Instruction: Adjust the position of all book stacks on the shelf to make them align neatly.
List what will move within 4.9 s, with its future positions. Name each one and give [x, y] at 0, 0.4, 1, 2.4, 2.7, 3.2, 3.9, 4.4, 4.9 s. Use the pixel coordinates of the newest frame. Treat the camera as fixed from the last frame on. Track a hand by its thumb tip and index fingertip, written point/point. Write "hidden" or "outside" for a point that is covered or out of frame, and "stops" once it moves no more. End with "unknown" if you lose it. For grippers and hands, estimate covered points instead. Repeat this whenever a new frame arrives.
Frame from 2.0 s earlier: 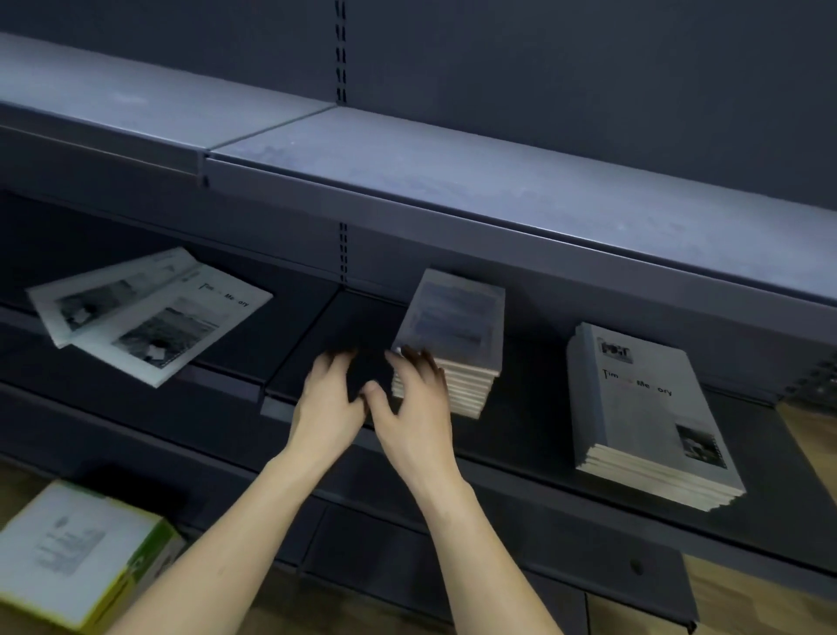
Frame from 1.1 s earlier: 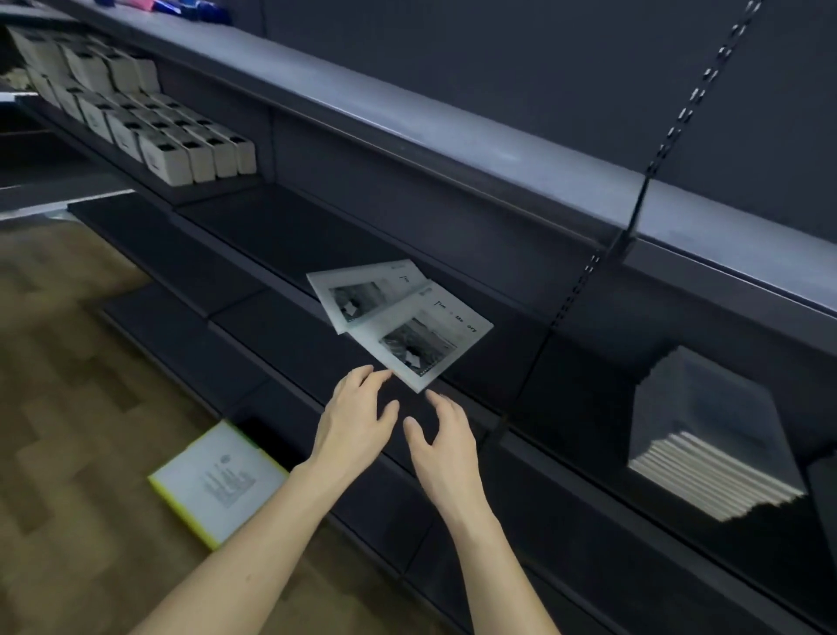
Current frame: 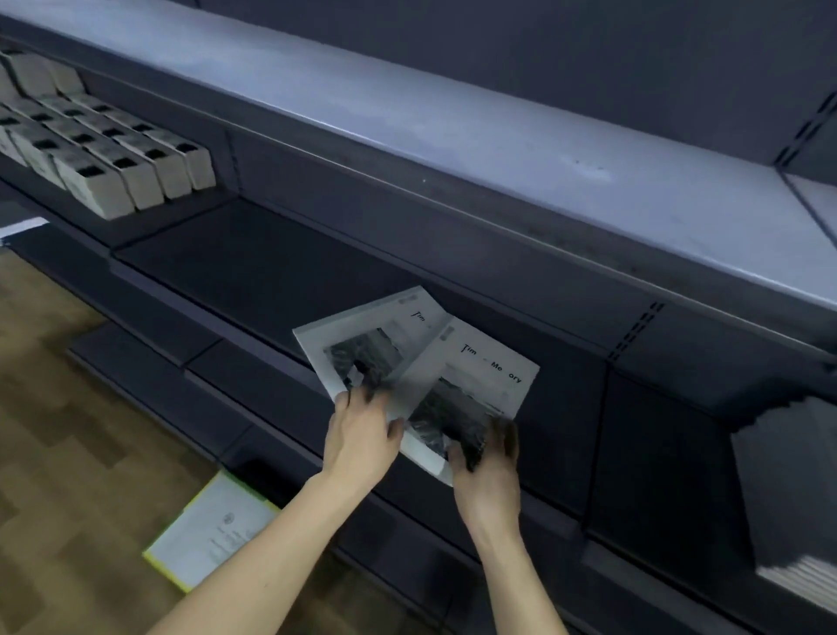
white notebook with sea photo cover: [463, 393] [468, 419] [470, 411] [410, 419] [416, 426] [477, 493] outside outside outside
left hand: [398, 414]/[387, 386] [394, 410]/[401, 396] [368, 411]/[377, 412] [362, 391]/[357, 357] [363, 398]/[366, 360] [422, 460]/[432, 401] outside outside outside
right hand: [453, 441]/[495, 412] [480, 466]/[517, 459] [476, 470]/[509, 453] [430, 453]/[458, 454] [428, 468]/[450, 462] [497, 569]/[512, 550] outside unknown

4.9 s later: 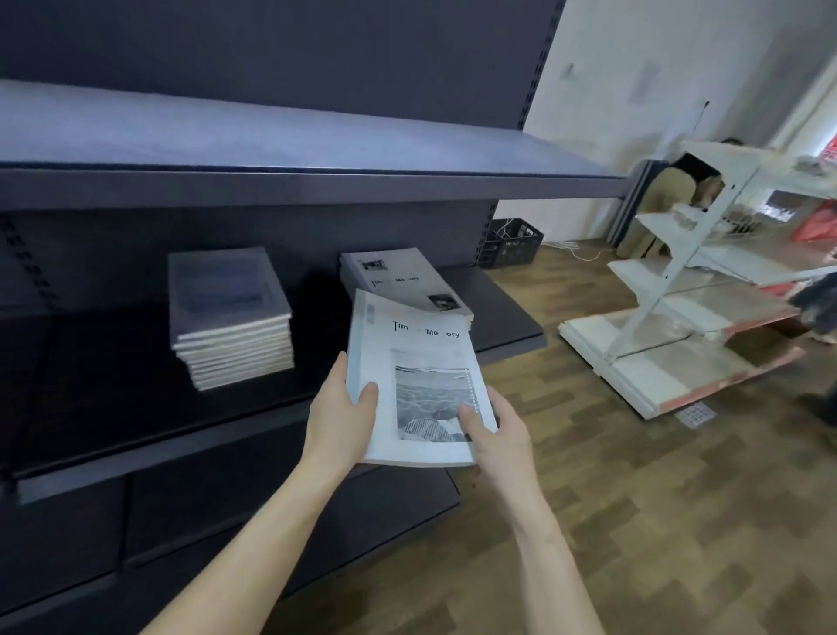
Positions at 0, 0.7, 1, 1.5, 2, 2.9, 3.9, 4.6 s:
white notebook with sea photo cover: [417, 381] [464, 323] [451, 314] [428, 284] [415, 275] [419, 283] [413, 278] [414, 279]
stack of white notebooks: [403, 280] [403, 280] [403, 280] [403, 280] [403, 280] [418, 317] [411, 306] [408, 308]
left hand: [368, 384]/[366, 349] [478, 379]/[433, 339] [448, 364]/[408, 332] [443, 330]/[373, 296] [430, 319]/[378, 288] [401, 300]/[377, 295] [426, 314]/[369, 291] [409, 306]/[368, 292]
right hand: [464, 406]/[463, 385] [494, 354]/[503, 325] [480, 356]/[483, 322] [455, 323]/[467, 296] [440, 316]/[463, 281] [470, 295]/[462, 291] [448, 293]/[456, 284] [449, 296]/[458, 284]

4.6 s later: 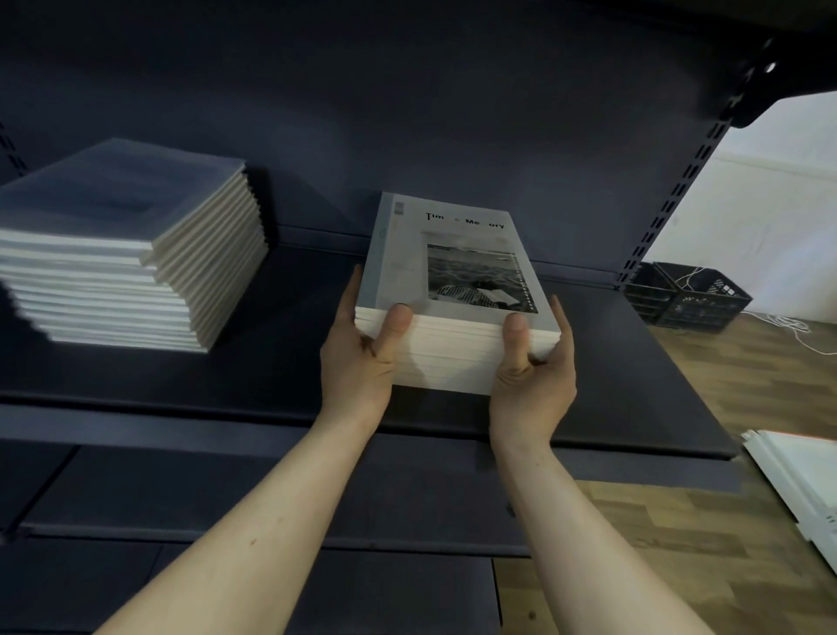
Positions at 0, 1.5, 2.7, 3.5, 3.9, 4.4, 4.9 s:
white notebook with sea photo cover: [454, 259] [454, 256] [421, 245] [406, 244] [426, 244] [436, 247] [443, 250]
stack of white notebooks: [452, 321] [456, 314] [393, 288] [366, 267] [392, 269] [407, 270] [415, 273]
left hand: [419, 306]/[366, 265] [418, 369]/[380, 304] [346, 299]/[362, 259] [343, 268]/[353, 244] [366, 240]/[377, 239] [364, 205]/[354, 211] [365, 200]/[375, 210]
right hand: [519, 312]/[553, 298] [455, 382]/[532, 313] [339, 328]/[388, 259] [356, 302]/[393, 275] [355, 317]/[386, 281] [353, 327]/[391, 286] [359, 351]/[390, 281]

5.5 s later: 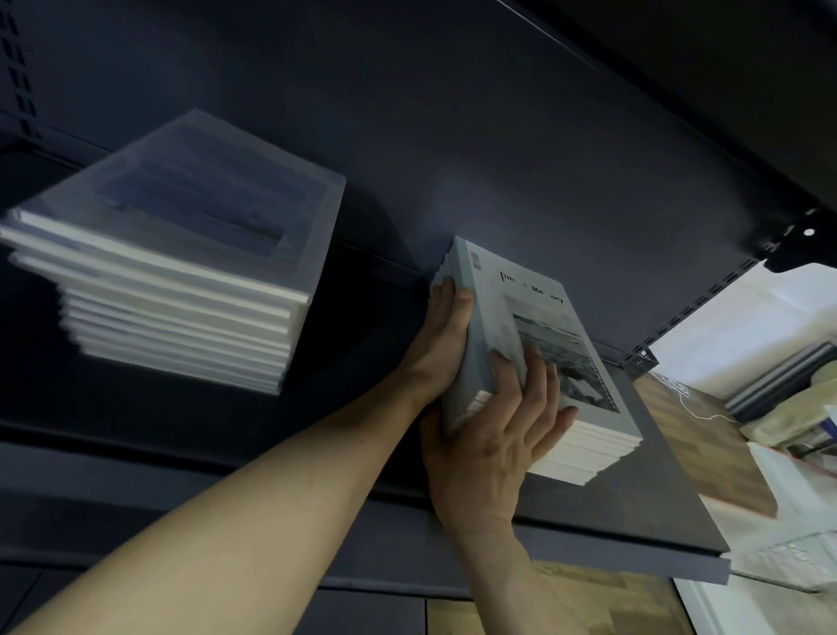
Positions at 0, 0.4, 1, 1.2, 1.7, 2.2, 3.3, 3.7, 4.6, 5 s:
stack of white notebooks: [534, 367] [536, 369] [525, 366] [524, 365] [519, 368] [517, 375] [508, 373] [508, 372] [527, 373] [527, 373]
stack of blue-covered notebooks: [183, 249] [183, 249] [183, 249] [183, 249] [183, 249] [183, 249] [183, 249] [183, 249] [183, 249] [230, 240]
left hand: [469, 280]/[463, 270] [467, 290]/[461, 284] [470, 350]/[456, 325] [477, 381]/[456, 339] [485, 411]/[468, 341] [512, 424]/[468, 335] [522, 434]/[490, 341] [518, 437]/[492, 342] [154, 305]/[123, 153] [115, 265]/[73, 115]
right hand: [433, 399]/[503, 353] [437, 400]/[500, 356] [465, 385]/[514, 352] [476, 385]/[534, 358] [484, 411]/[557, 379] [570, 436]/[630, 400] [565, 428]/[625, 406] [566, 425]/[624, 406] [222, 363]/[334, 271] [193, 262]/[311, 231]

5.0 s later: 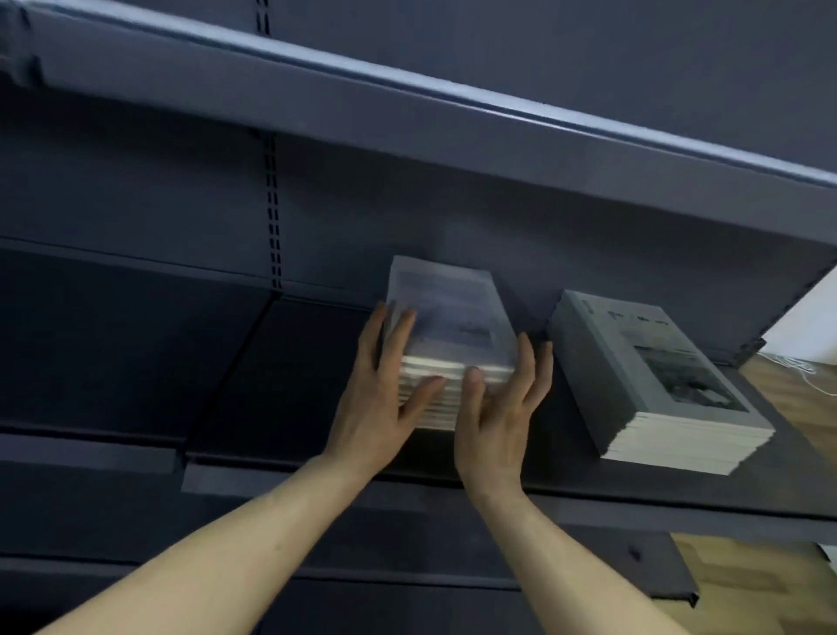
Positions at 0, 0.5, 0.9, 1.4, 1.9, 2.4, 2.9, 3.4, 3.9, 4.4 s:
stack of blue-covered notebooks: [449, 340] [448, 341] [447, 333] [447, 325] [447, 314] [443, 321] stops
left hand: [441, 377]/[408, 306] [437, 425]/[424, 333] [426, 403]/[423, 322] [425, 389]/[410, 312] [435, 387]/[432, 324] [436, 381]/[419, 312] [440, 373]/[393, 305] [430, 370]/[390, 305] [418, 344]/[368, 288] [424, 333]/[396, 289]
right hand: [474, 367]/[519, 333] [428, 420]/[506, 353] [432, 404]/[500, 335] [437, 384]/[509, 328] [434, 378]/[469, 322] [440, 370]/[481, 319] [451, 359]/[498, 319] [438, 364]/[505, 310] [454, 357]/[526, 314] [466, 345]/[515, 313]

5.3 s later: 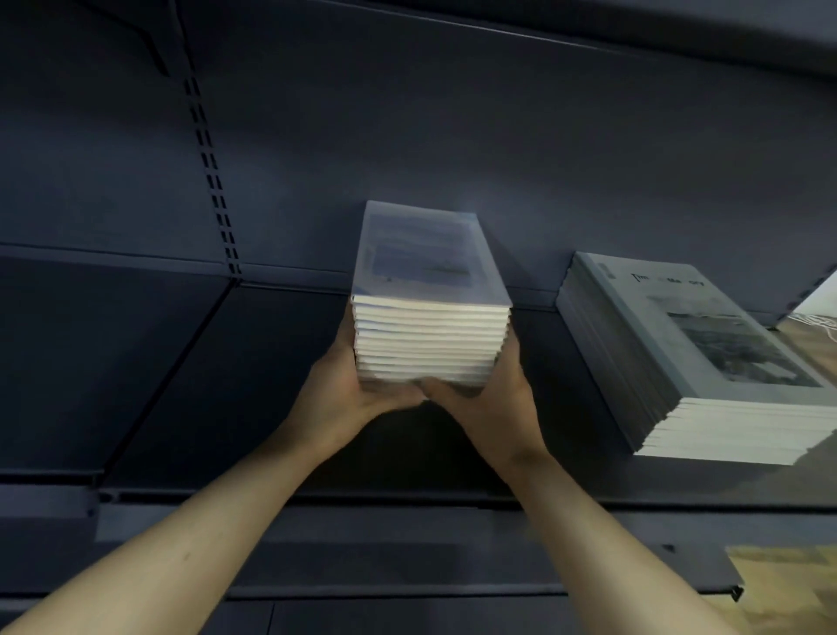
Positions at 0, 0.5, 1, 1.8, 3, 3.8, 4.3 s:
stack of blue-covered notebooks: [429, 295] [429, 299] [431, 300] [413, 287] [412, 282] [380, 281] [380, 282]
left hand: [428, 392]/[392, 306] [402, 390]/[375, 315] [420, 390]/[378, 305] [401, 321]/[362, 250] [361, 254]/[357, 244] [347, 315]/[353, 306] [352, 345]/[348, 318]
right hand: [418, 380]/[494, 304] [433, 389]/[475, 326] [422, 391]/[503, 313] [376, 362]/[406, 287] [349, 334]/[396, 270] [365, 332]/[381, 267] [380, 347]/[396, 283]

